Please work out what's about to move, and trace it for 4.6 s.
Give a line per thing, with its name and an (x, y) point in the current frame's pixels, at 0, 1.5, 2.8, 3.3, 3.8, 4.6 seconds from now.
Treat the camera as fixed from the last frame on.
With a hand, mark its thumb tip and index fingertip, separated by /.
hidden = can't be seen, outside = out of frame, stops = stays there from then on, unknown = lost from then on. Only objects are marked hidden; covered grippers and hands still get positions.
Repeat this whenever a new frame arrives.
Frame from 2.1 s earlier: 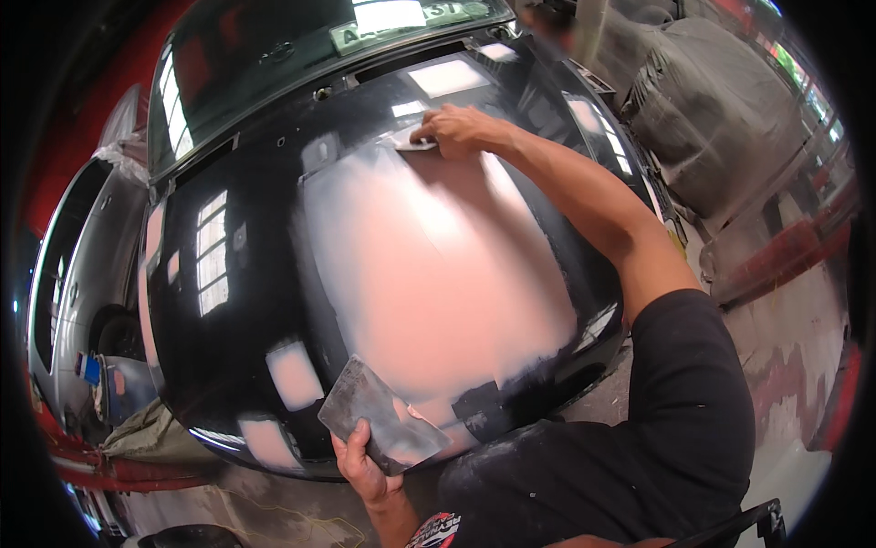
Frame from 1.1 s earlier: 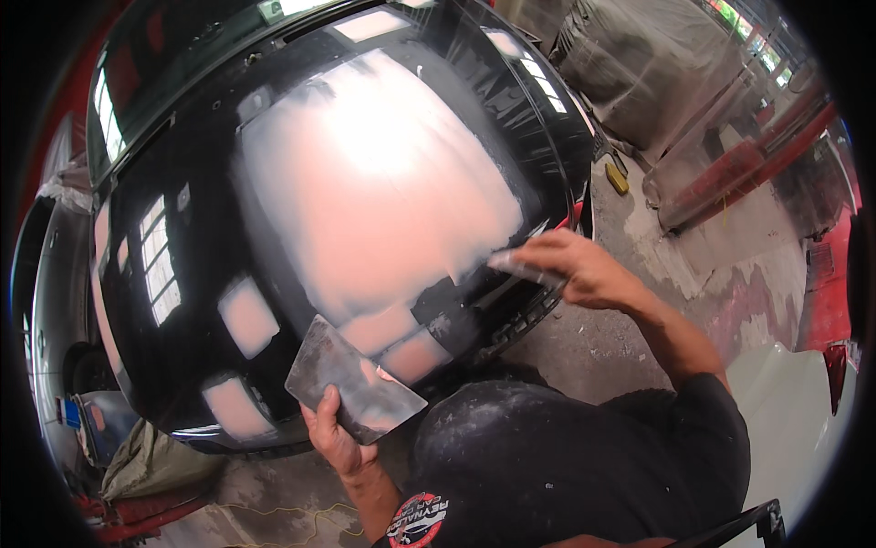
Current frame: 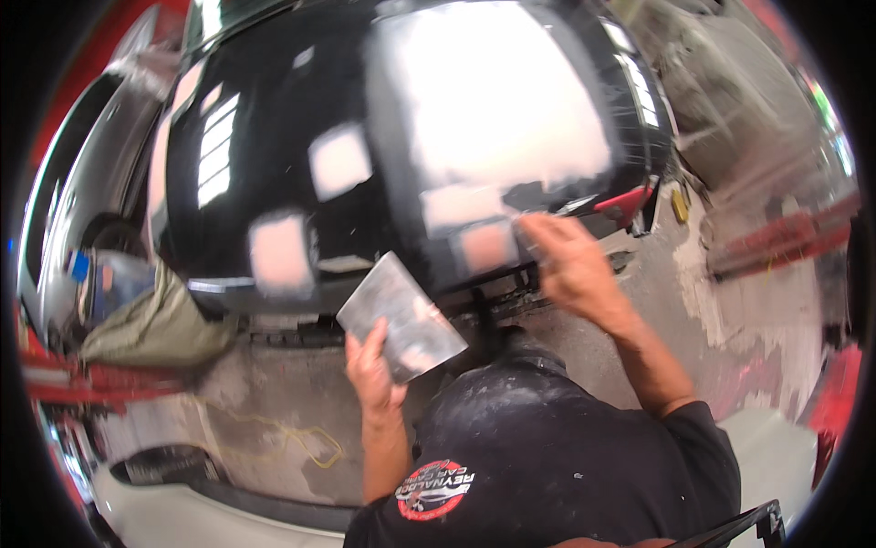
metal putty spreader: (401, 316) (355, 394) (213, 218) (220, 189) (208, 185) (203, 222)
metal putty spreader: (531, 238) (442, 361) (328, 82) (249, 200) (276, 143) (338, 52)
left hand: (377, 322)/(369, 300) (340, 405)/(318, 381) (197, 225)/(194, 213) (211, 189)/(220, 172) (203, 184)/(208, 159) (191, 231)/(186, 217)
right hand: (549, 256)/(521, 215) (466, 359)/(425, 342) (340, 72)/(344, 47) (269, 238)/(228, 236) (297, 179)/(249, 159) (355, 41)/(334, 43)

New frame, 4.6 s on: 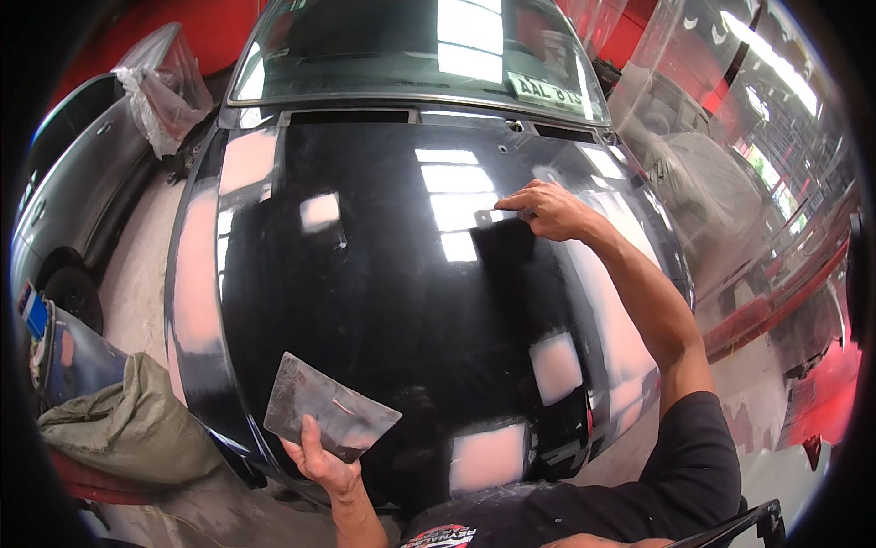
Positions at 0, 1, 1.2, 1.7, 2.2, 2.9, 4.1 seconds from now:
metal putty spreader: (327, 408) (328, 406) (329, 408) (329, 406) (331, 407) (328, 407) (521, 423)
metal putty spreader: (504, 219) (494, 222) (492, 221) (491, 218) (505, 243) (505, 238) (576, 471)
left hand: (310, 420)/(282, 391) (309, 419)/(281, 386) (314, 422)/(283, 389) (310, 422)/(282, 390) (310, 420)/(283, 390) (308, 419)/(279, 391) (512, 424)/(506, 399)
right hand: (530, 216)/(499, 205) (522, 218)/(488, 207) (522, 226)/(486, 217) (521, 219)/(486, 207) (535, 242)/(498, 224) (535, 230)/(500, 223) (557, 512)/(553, 516)

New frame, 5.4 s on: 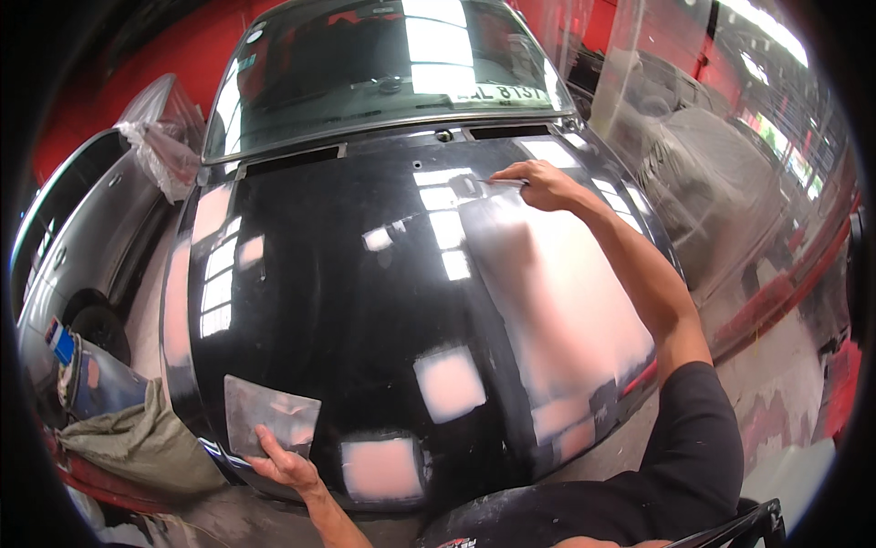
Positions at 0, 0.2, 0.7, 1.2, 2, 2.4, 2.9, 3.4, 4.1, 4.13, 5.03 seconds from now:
metal putty spreader: (271, 419) (255, 434) stops
metal putty spreader: (506, 185) (481, 191) (470, 185) (479, 181) (488, 195) (473, 184) (487, 196) (472, 184) stops
left hand: (255, 429)/(236, 419) (259, 438)/(235, 440) (254, 439)/(229, 440) (249, 444)/(232, 440) (248, 443)/(232, 440) (245, 441)/(231, 442) (241, 444)/(231, 441) stops
right hand: (530, 194)/(491, 182) (502, 181)/(472, 176) (495, 187)/(469, 181) (502, 180)/(474, 173) (510, 184)/(482, 186) (494, 179)/(467, 174) (512, 189)/(480, 184) (493, 179)/(467, 178) (483, 187)/(461, 180) (480, 189)/(462, 182) (485, 179)/(461, 181)

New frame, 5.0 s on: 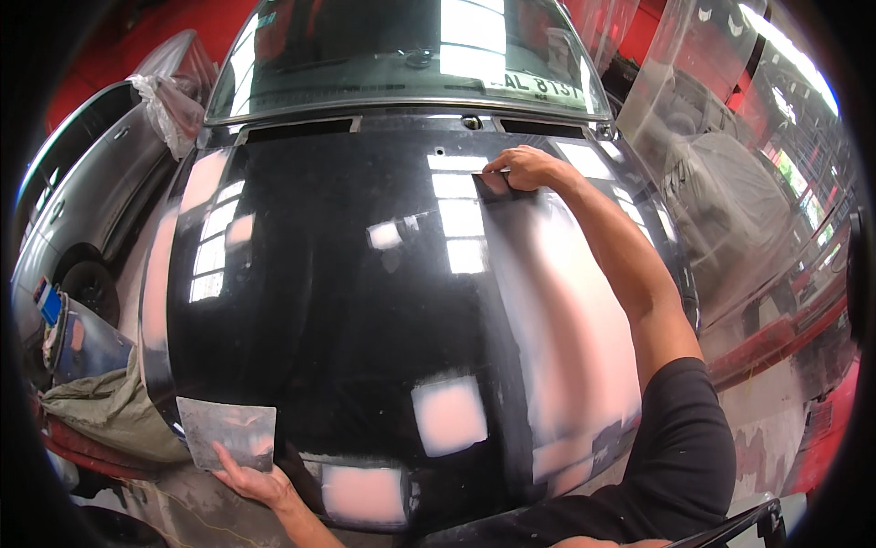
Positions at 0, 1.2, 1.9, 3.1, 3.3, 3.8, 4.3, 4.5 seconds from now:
metal putty spreader: (227, 436) (225, 432) (226, 480) (561, 547) (610, 527) (658, 502) (665, 519) (638, 502)
metal putty spreader: (494, 179) (495, 184) (592, 129) outside (630, 534) (663, 504) (669, 505) (651, 510)
left hand: (212, 446)/(204, 439) (211, 444)/(204, 434) (206, 491)/(204, 455) outside/(569, 537) (611, 536)/(620, 516) (658, 508)/(649, 504) (659, 540)/(687, 525) (649, 510)/(646, 488)
right hand: (513, 177)/(485, 175) (516, 183)/(485, 175) (602, 153)/(583, 115) outside outside/(633, 528) (664, 508)/(656, 494) (667, 503)/(654, 498) (661, 510)/(647, 504)

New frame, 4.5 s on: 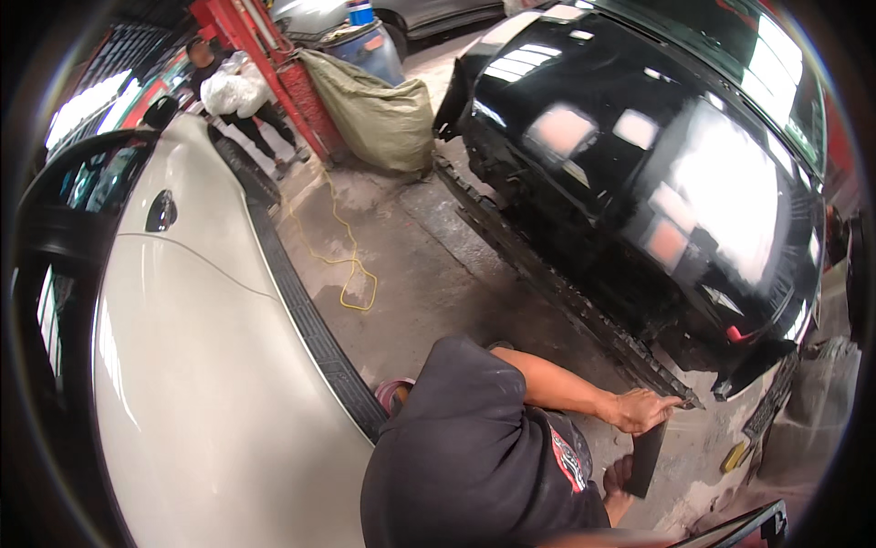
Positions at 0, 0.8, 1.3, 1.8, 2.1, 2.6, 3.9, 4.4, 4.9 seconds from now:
metal putty spreader: (660, 410) (670, 437) (629, 431) (628, 429) (650, 416) (658, 418) (679, 408) (699, 419) (666, 411)
metal putty spreader: (643, 460) (649, 435) (655, 446) (653, 437) (657, 477) (622, 426) (653, 429) (662, 420) (711, 428)
left hand: (658, 429)/(674, 407) (678, 419)/(682, 439) (668, 405)/(666, 445) (659, 425)/(662, 443) (652, 408)/(652, 415) (677, 366)/(676, 422) (686, 362)/(688, 415) (703, 366)/(717, 412) (682, 408)/(692, 408)
right hand: (650, 466)/(645, 453) (618, 451)/(657, 441) (652, 438)/(676, 444) (639, 436)/(666, 436) (658, 467)/(670, 466) (596, 433)/(642, 422) (623, 448)/(671, 423) (638, 430)/(681, 418) (705, 430)/(716, 425)

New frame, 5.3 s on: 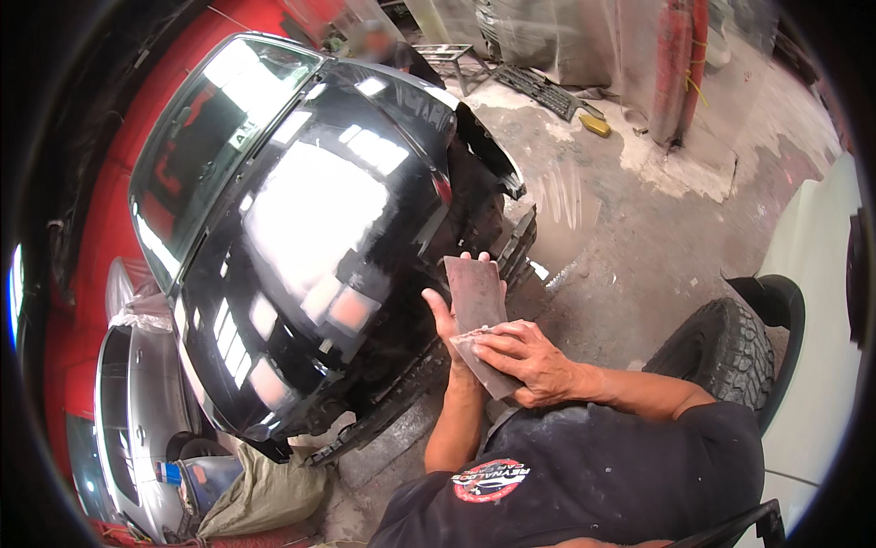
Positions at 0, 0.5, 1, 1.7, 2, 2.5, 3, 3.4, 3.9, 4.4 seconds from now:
metal putty spreader: (474, 297) (481, 301) (488, 303) (510, 282) (520, 287) (536, 328) (508, 290) (513, 310) (539, 310) (549, 361)
metal putty spreader: (489, 362) (482, 298) (532, 289) (535, 267) (537, 272) (577, 277) (589, 340) (587, 286) (526, 357) (563, 304)
left hand: (421, 296)/(465, 257) (462, 307)/(486, 275) (476, 301)/(483, 287) (509, 288)/(530, 277) (522, 294)/(528, 288) (548, 342)/(525, 298) (511, 291)/(503, 278) (510, 296)/(527, 296) (504, 290)/(548, 286) (553, 320)/(566, 310)
right hand: (512, 378)/(482, 341) (481, 339)/(484, 294) (524, 300)/(526, 274) (530, 288)/(533, 260) (535, 281)/(534, 259) (579, 266)/(564, 277) (586, 320)/(572, 318) (589, 320)/(593, 295) (525, 391)/(516, 348) (561, 300)/(569, 285)

